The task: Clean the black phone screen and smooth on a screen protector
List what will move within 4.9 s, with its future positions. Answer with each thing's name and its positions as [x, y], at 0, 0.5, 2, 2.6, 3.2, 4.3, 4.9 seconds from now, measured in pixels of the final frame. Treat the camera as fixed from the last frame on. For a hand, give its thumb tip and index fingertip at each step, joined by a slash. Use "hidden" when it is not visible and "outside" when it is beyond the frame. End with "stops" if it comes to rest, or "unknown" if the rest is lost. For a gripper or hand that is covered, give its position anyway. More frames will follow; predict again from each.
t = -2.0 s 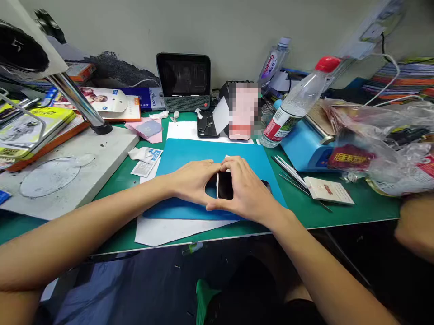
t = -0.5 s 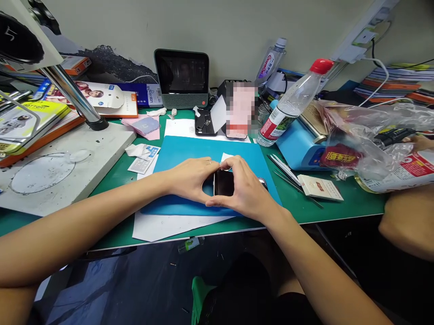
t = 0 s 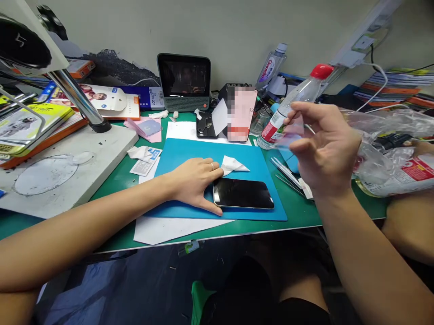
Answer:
clear black-edged screen protector: [293, 129] [231, 150] [233, 154] stops
white cleaning wipe: [234, 165] [234, 165] [262, 202] [225, 185] [268, 196] [227, 191] [246, 204]
left hand: [224, 217]/[217, 181] [224, 210]/[216, 183] [224, 216]/[219, 182] [226, 208]/[223, 176] [223, 214]/[222, 181] [227, 210]/[225, 181] [227, 208]/[225, 180]
right hand: [293, 143]/[286, 106] [256, 122]/[244, 123] [262, 219]/[253, 199] [197, 242]/[211, 182] [251, 236]/[256, 196] [198, 258]/[212, 193] [228, 251]/[234, 204]

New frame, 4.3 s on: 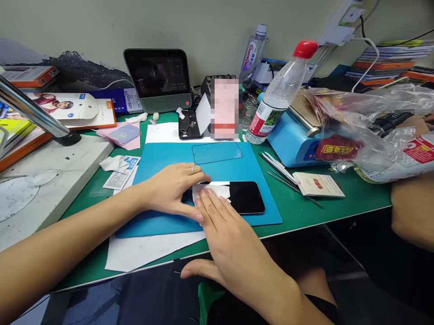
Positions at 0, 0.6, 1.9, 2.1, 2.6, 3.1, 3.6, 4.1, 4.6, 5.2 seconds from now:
white cleaning wipe: [210, 196] [233, 209] [207, 207] [221, 212] [253, 197] [206, 196] [247, 210] [229, 191] [200, 208] [254, 215]
left hand: [208, 221]/[210, 184] [208, 218]/[210, 183] [202, 177]/[202, 181] [204, 180]/[201, 180] [204, 176]/[200, 179] [198, 172]/[190, 183] stops
right hand: [178, 281]/[194, 200] [213, 266]/[218, 210] [177, 293]/[192, 204] [200, 282]/[210, 209] [239, 233]/[242, 187] [177, 248]/[195, 190] [236, 246]/[233, 204] [207, 225]/[220, 182] [174, 265]/[190, 202] [245, 258]/[245, 207]

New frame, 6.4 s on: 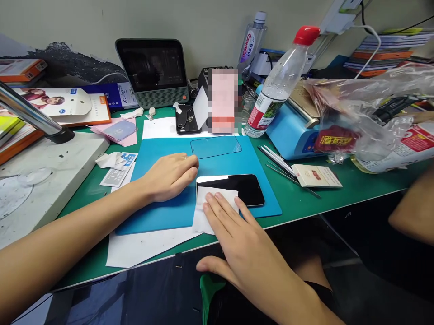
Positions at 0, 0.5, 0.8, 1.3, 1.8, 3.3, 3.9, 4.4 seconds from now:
white cleaning wipe: [214, 209] [247, 186] [223, 182] [207, 205] [251, 192] [244, 186] [196, 198] [248, 197]
right hand: [194, 265]/[201, 206] [237, 217]/[240, 177] [199, 220]/[213, 175] [189, 269]/[196, 203] [239, 228]/[239, 183] [235, 209]/[233, 178] [171, 245]/[183, 192] [238, 226]/[237, 188]

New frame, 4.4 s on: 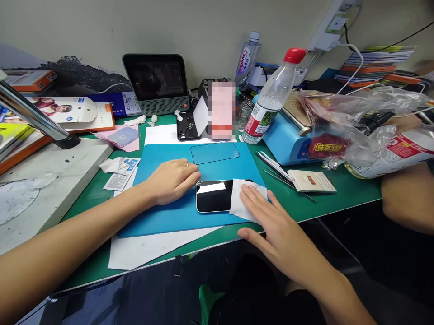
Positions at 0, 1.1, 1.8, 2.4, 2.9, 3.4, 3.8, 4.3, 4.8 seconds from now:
white cleaning wipe: [247, 200] [218, 204] [226, 188] [210, 195] [254, 196] [209, 192] [220, 205] [254, 192] [206, 194]
left hand: [199, 173]/[186, 182] [206, 220]/[203, 185] [205, 213]/[202, 184] [207, 218]/[204, 184] [208, 218]/[203, 184] [209, 218]/[210, 175] [208, 219]/[211, 181] [207, 220]/[210, 181] [207, 223]/[211, 182]
right hand: [238, 228]/[236, 191] [205, 253]/[207, 205] [206, 225]/[217, 183] [191, 252]/[195, 199] [247, 226]/[244, 187] [187, 245]/[195, 186] [211, 257]/[206, 210] [246, 216]/[240, 184] [181, 248]/[185, 194]

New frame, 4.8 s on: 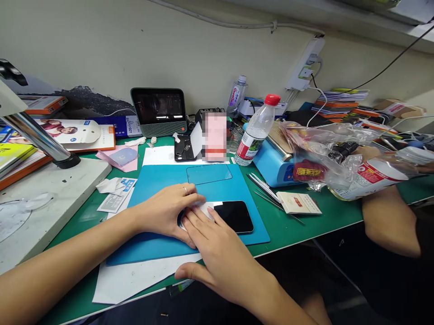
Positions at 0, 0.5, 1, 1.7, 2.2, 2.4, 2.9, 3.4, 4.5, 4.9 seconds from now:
clear black-edged screen protector: [209, 173] [209, 173] [209, 173] [208, 172] [207, 173] [208, 170] [222, 166] [235, 180] [227, 184] [232, 210]
white cleaning wipe: [199, 217] [241, 224] [230, 199] [180, 192] [174, 186] [179, 193] [178, 198] [174, 219] [179, 220] [180, 221]
left hand: [199, 247]/[205, 203] [200, 243]/[205, 203] [202, 229]/[205, 197] [172, 179]/[174, 174] [167, 181]/[174, 178] [173, 188]/[177, 187] [199, 203]/[196, 175] [190, 190]/[199, 184] [204, 220]/[208, 184] [201, 234]/[211, 198]
right hand: [172, 276]/[178, 217] [238, 255]/[230, 215] [237, 199]/[228, 197] [204, 179]/[194, 154] [203, 182]/[192, 163] [204, 177]/[193, 157] [222, 167]/[222, 134] [236, 178]/[238, 150] [231, 197]/[236, 160] [263, 225]/[252, 182]

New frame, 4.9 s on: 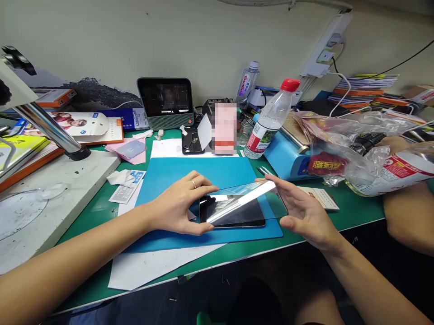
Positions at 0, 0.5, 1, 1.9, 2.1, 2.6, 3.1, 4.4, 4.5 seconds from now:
clear black-edged screen protector: [244, 204] [237, 210] [233, 211] [232, 212] [232, 211] [232, 211] [232, 212] [216, 214] [216, 214]
white cleaning wipe: [192, 215] [192, 215] [192, 215] [192, 215] [192, 215] [192, 215] [192, 215] [192, 189] [200, 183]
left hand: [213, 228]/[222, 191] [209, 229]/[217, 197] [207, 227]/[212, 201] [207, 229]/[212, 201] [208, 229]/[212, 201] [208, 229]/[212, 201] [207, 230]/[212, 201] [190, 179]/[188, 183] [200, 186]/[198, 185]
right hand: [281, 220]/[267, 175] [264, 222]/[253, 187] [260, 223]/[249, 190] [258, 227]/[249, 193] [259, 227]/[249, 193] [258, 227]/[249, 193] [259, 227]/[248, 194] [200, 185]/[199, 190] [212, 178]/[210, 181]

